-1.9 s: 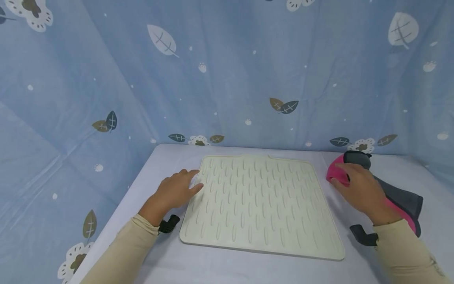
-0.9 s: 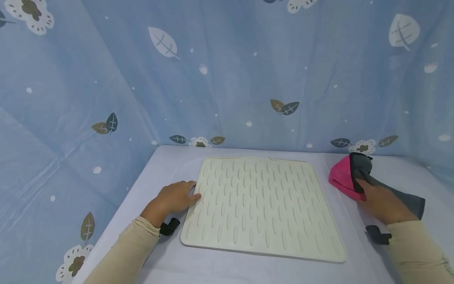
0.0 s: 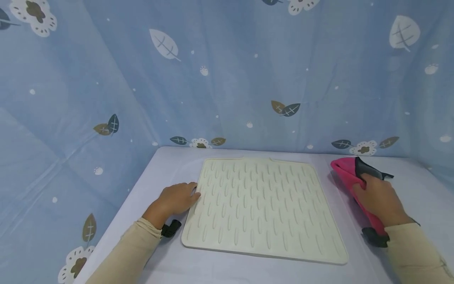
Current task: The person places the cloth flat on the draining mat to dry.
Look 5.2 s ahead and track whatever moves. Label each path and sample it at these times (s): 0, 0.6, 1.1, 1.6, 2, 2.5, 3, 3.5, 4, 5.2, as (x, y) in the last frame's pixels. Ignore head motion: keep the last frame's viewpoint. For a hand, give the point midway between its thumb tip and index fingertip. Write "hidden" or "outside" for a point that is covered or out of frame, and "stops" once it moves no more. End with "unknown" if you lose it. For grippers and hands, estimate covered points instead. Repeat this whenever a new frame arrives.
pink and grey cloth: (358, 188) (348, 187) (343, 186) (337, 188) (334, 191) (324, 192) (305, 184) (284, 176) (264, 170) (260, 188)
right hand: (361, 189) (357, 174) (355, 167) (350, 167) (347, 168) (336, 166) (315, 156) (292, 150) (273, 146) (275, 197)

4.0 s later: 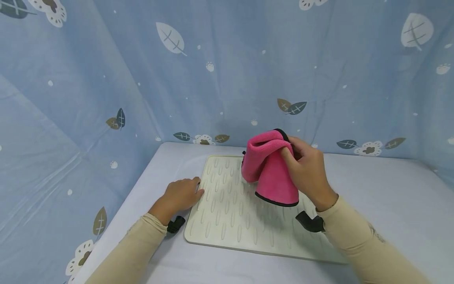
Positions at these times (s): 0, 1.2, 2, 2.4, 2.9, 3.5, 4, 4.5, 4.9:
pink and grey cloth: (270, 167) (265, 186) (267, 186) (266, 186) (267, 186) (267, 185) (265, 185) (268, 185) (271, 183)
left hand: (198, 187) (198, 187) (198, 187) (210, 186) (240, 197) (246, 201) stops
right hand: (280, 144) (279, 196) (290, 184) (289, 191) (284, 199) (283, 188) (281, 189) (290, 181) (298, 178)

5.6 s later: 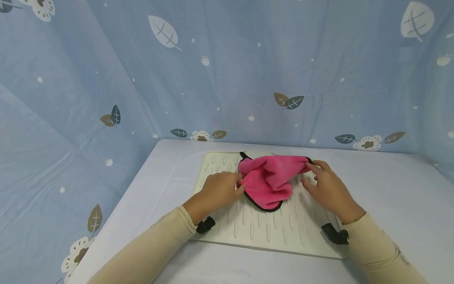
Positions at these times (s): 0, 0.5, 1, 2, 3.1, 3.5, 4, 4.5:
left hand: (239, 191) (228, 193) (228, 194) (245, 193) (256, 205) (250, 201) (246, 197) (247, 201)
right hand: (305, 173) (309, 175) (312, 177) (267, 207) (268, 210) (271, 209) (272, 204) (272, 201)

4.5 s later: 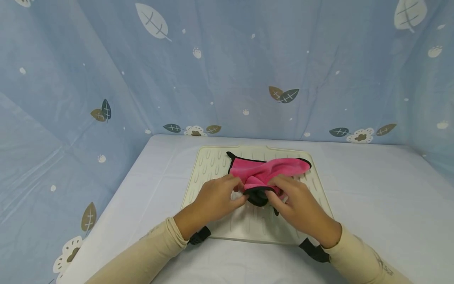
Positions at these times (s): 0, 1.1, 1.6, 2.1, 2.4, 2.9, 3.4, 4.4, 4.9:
pink and grey cloth: (264, 175) (265, 177) (261, 178) (259, 181) (259, 187) (255, 195) (256, 198) stops
left hand: (242, 196) (233, 191) (219, 184) (213, 191) (212, 202) (215, 209) (222, 181) (228, 177) (220, 174)
right hand: (267, 195) (283, 187) (283, 186) (286, 200) (280, 218) (276, 231) (281, 200) (291, 198) (295, 201)

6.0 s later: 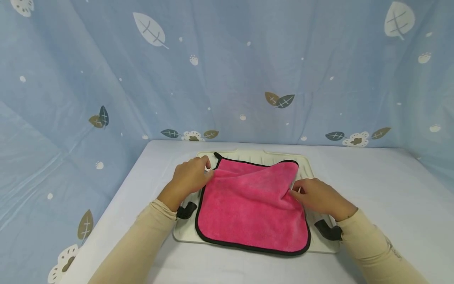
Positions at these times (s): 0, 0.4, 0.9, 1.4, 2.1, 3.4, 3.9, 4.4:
right hand: (291, 198) (290, 201) (295, 200) (299, 204) (293, 196) (287, 190) (288, 196) (288, 197)

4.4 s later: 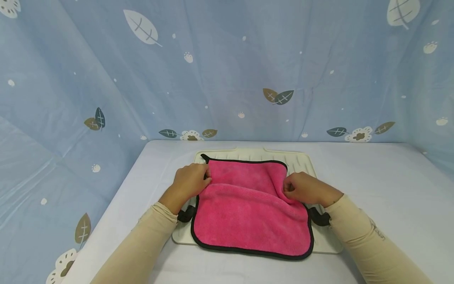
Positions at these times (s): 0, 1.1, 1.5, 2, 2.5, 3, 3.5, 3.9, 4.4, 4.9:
left hand: (208, 182) (207, 181) (207, 180) (204, 178) (208, 180) (208, 178) (206, 175) (206, 174) (210, 174) (206, 166)
right hand: (288, 196) (281, 179) (284, 181) (287, 177) (287, 170) (285, 176) (290, 165) (292, 163) (296, 165) (298, 157)

